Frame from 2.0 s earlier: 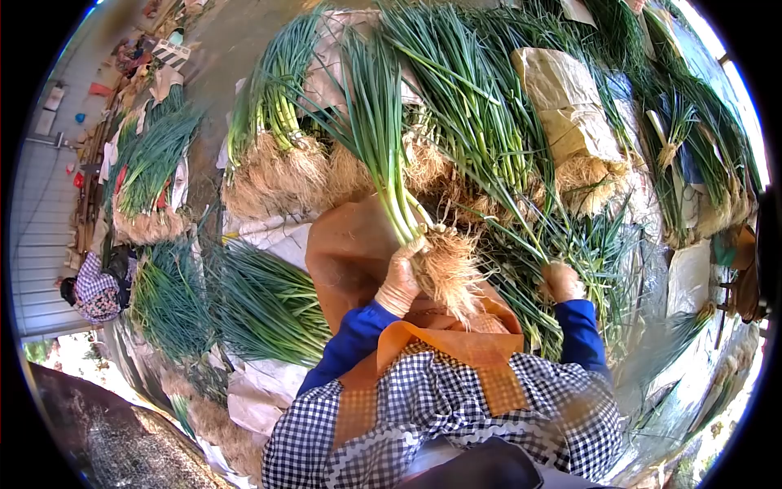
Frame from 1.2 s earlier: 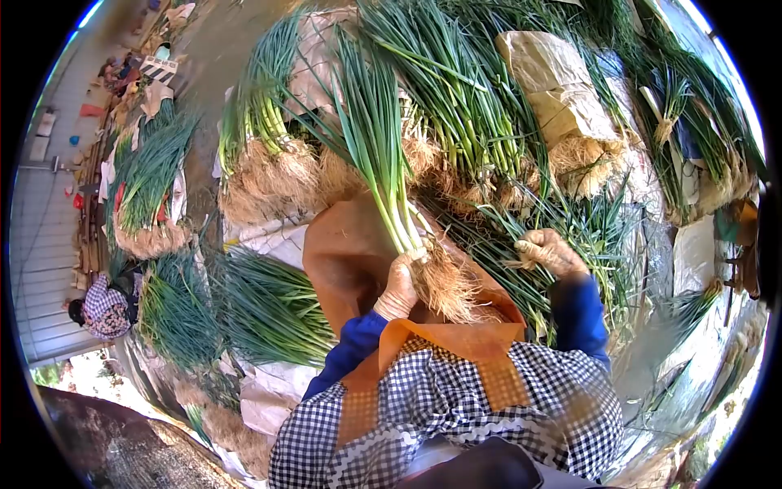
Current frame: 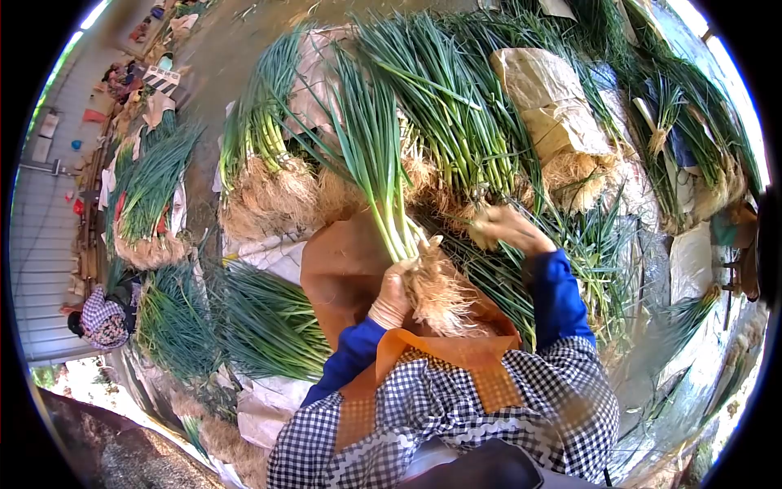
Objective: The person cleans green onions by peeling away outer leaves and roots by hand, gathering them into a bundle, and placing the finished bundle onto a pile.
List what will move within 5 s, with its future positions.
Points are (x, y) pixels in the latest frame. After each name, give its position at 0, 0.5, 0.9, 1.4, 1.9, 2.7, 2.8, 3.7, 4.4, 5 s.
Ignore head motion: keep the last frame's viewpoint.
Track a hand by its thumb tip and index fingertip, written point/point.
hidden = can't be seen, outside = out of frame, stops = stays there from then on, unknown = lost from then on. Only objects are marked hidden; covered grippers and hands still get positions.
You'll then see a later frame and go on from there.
bundle of green onions with roots: (384, 196) (362, 199) (401, 201) (400, 198) (397, 206) (403, 207) (404, 203) (411, 204) (405, 204) (397, 208)
left hand: (412, 261)/(422, 245) (406, 248)/(407, 235) (454, 260)/(453, 253) (441, 256)/(444, 247) (441, 267)/(442, 259) (451, 260)/(453, 253) (451, 258)/(451, 250) (460, 264)/(458, 253) (440, 262)/(448, 248) (429, 257)/(440, 250)
right hand: (482, 223)/(479, 235) (465, 177)/(462, 176) (453, 231)/(463, 230) (472, 214)/(460, 216) (476, 236)/(479, 250) (502, 257)/(499, 263) (531, 279)/(528, 284) (479, 239)/(489, 234) (475, 234)/(462, 223) (538, 265)/(533, 268)

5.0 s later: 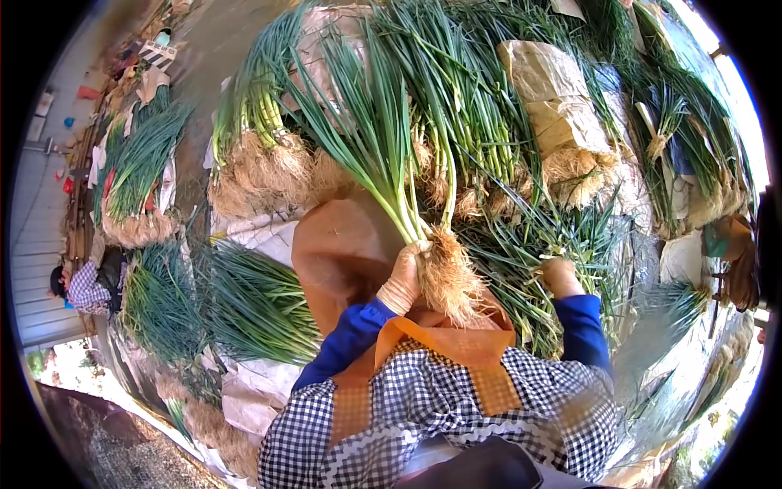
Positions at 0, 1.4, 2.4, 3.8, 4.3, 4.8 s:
bundle of green onions with roots: (396, 189) (371, 173) (402, 189) (396, 180) stops
left hand: (427, 241)/(437, 235) (397, 226)/(414, 209) (459, 241)/(460, 236) (430, 230)/(442, 221) (419, 227)/(433, 219) (427, 228)/(435, 219)
right hand: (535, 256)/(529, 259) (469, 202)/(476, 206) (450, 171)/(462, 177) (455, 181)/(447, 174) (500, 227)/(495, 228) (452, 175)/(439, 185)

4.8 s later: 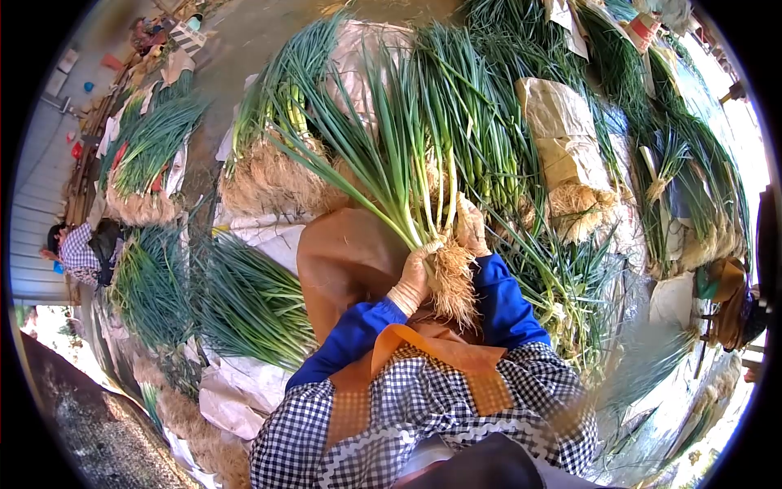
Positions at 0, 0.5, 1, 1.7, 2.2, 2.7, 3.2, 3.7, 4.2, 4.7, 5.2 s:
bundle of green onions with roots: (408, 196) (409, 197) (395, 191) (405, 196) (402, 193) (441, 205) stops
left hand: (433, 245)/(442, 237) (436, 243)/(444, 237) (416, 243)/(428, 234) (417, 250)/(435, 229) (421, 241)/(432, 228) (458, 262)/(466, 257) (467, 266)/(468, 259) (453, 260)/(463, 252) (459, 265)/(469, 261) (468, 263)/(469, 256) (462, 258)/(462, 250)
right hand: (463, 197)/(450, 206) (483, 227)/(479, 228) (502, 213)/(494, 210) (512, 351)/(518, 344) (495, 209)/(504, 209) (477, 239)/(481, 239) (471, 234)/(478, 237) (496, 226)/(488, 218) (493, 274)/(488, 277) (473, 198)/(488, 203) (558, 278)/(552, 290)

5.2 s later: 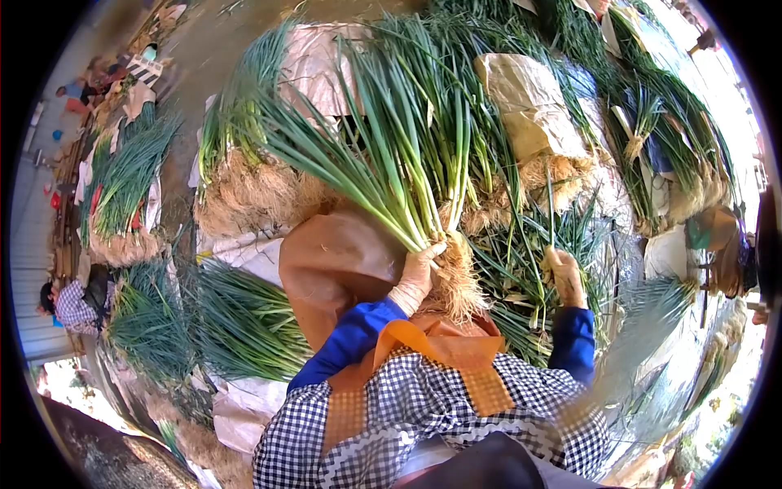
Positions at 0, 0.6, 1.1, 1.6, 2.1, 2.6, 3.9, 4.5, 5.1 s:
bundle of green onions with roots: (412, 198) (409, 202) (409, 203) (408, 199) (391, 200) (389, 199) (407, 201) (413, 196) (405, 194)
left hand: (442, 247)/(441, 239) (438, 250)/(439, 238) (433, 253)/(435, 240) (432, 252)/(436, 239) (426, 249)/(437, 237) (417, 246)/(428, 235) (433, 250)/(440, 250) (438, 249)/(448, 244) (430, 248)/(437, 242)
right hand: (544, 252)/(540, 265) (472, 290)/(480, 293) (504, 250)/(500, 262) (450, 222)/(447, 221) (475, 217)/(469, 216) (480, 210)/(472, 213) (460, 208)/(463, 216) (469, 207)/(458, 213) (511, 265)/(518, 263)

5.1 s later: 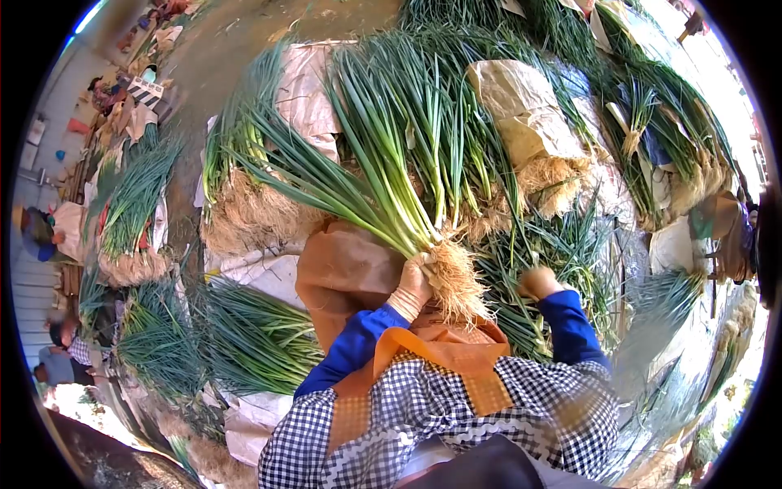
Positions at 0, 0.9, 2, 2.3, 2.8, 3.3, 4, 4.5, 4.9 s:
bundle of green onions with roots: (403, 205) (401, 206) (394, 204) (393, 206) (393, 210) (391, 208) (412, 218) (382, 184) (346, 140)
left hand: (430, 257)/(437, 251) (425, 258)/(433, 246) (418, 258)/(430, 245) (411, 267)/(421, 256) (423, 263)/(429, 258) (413, 259)/(416, 257) (415, 275)/(443, 263) (387, 210)/(410, 199) (347, 134)/(361, 129)
right hand: (514, 270)/(521, 267) (514, 269)/(523, 266) (540, 274)/(540, 283) (439, 190)/(428, 194) (427, 210)/(417, 218) (547, 244)/(537, 258) (466, 247)/(464, 256) (493, 242)/(499, 218) (501, 279)/(505, 279)

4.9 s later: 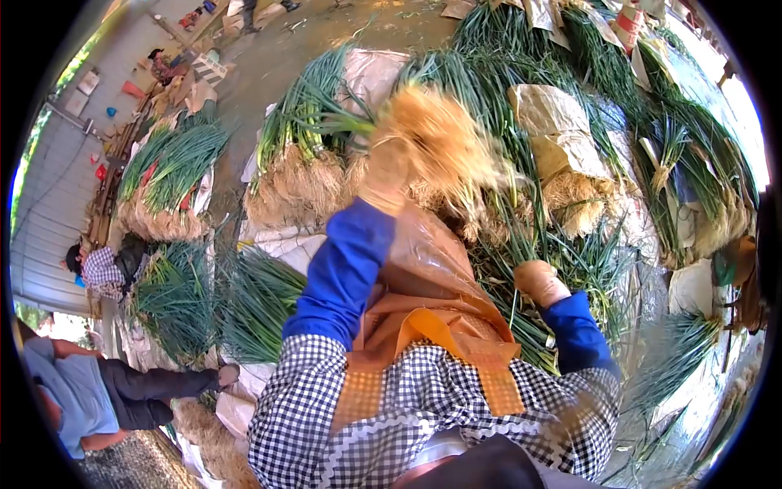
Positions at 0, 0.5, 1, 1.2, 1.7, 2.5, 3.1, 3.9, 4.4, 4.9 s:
bundle of green onions with roots: (397, 128) (200, 176) (211, 272) (209, 294) (208, 316) (275, 330) stops
small bunch of green onions: hidden hidden hidden hidden hidden hidden hidden (468, 159) (470, 163) (466, 180)
left hand: (400, 118)/(412, 116) (198, 205)/(206, 194) (190, 267)/(196, 255) (181, 293)/(185, 280) (211, 324)/(215, 313) (300, 349)/(293, 335) (308, 365)/(296, 365) (334, 384)/(331, 387) (490, 245)/(491, 244) (468, 228)/(475, 232)
right hand: (521, 283)/(524, 284) (398, 212)/(391, 183) (484, 194)/(472, 201) (518, 230)/(522, 233) (521, 239)/(525, 243) (557, 249)/(563, 253) (551, 247)/(558, 250) (484, 196)/(490, 203) (478, 193)/(475, 203) (556, 264)/(564, 277)

